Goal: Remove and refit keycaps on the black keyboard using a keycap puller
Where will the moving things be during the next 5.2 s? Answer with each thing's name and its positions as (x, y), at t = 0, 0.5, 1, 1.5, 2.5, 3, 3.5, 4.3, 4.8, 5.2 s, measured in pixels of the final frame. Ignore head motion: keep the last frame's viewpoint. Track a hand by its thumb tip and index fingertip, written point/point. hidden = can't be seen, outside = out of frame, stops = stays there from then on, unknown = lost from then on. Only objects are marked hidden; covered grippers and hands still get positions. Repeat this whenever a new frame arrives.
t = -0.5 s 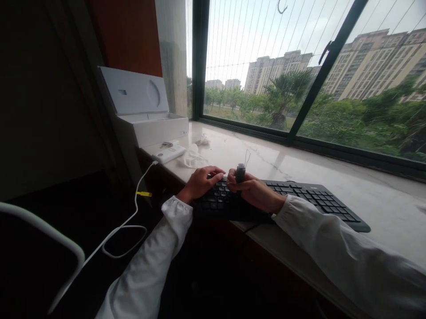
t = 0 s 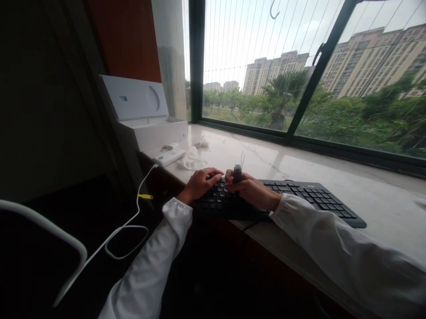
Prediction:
left hand: (221, 176)/(224, 176) (221, 176)/(224, 175) (221, 175)/(224, 175) (220, 175)/(224, 175) (220, 173)/(224, 173) (212, 171)/(215, 173) (212, 173)/(215, 177) stops
right hand: (228, 189)/(233, 184) (230, 189)/(236, 183) (231, 189)/(235, 182) (230, 188)/(236, 181) (228, 174)/(235, 183) (227, 176)/(234, 187) (229, 177)/(234, 183) (225, 179)/(233, 183) (221, 174)/(233, 184) (226, 176)/(233, 187)

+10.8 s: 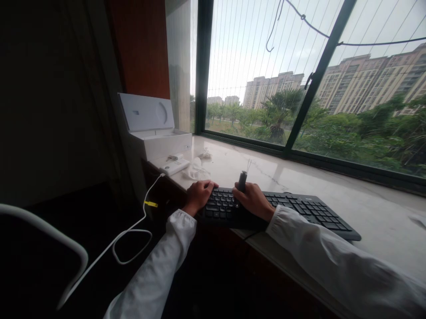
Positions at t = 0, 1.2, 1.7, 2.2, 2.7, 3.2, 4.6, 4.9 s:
black keycap puller with wire loop: (242, 183) (240, 187) (242, 187) (242, 190) stops

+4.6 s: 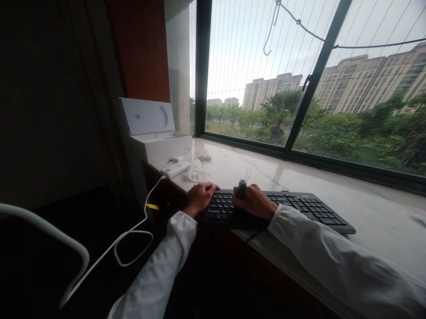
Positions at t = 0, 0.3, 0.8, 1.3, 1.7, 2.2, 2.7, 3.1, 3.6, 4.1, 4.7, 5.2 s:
black keycap puller with wire loop: (242, 190) (242, 192) (242, 197) (242, 194) (241, 201) (242, 202) (242, 196) (244, 188) (243, 190) (237, 188) (238, 188) (240, 186)

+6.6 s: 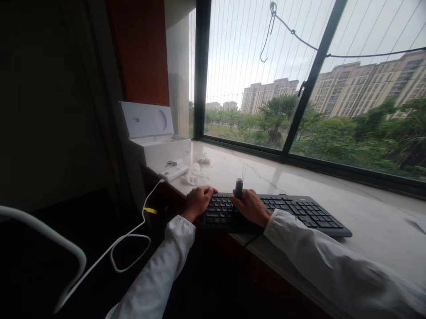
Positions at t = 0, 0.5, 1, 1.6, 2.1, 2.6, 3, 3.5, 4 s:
right hand: (232, 197)/(241, 204) (232, 197)/(240, 204) (233, 196)/(241, 204) (230, 198)/(239, 206) (232, 213)/(235, 207) (234, 210)/(240, 208) stops

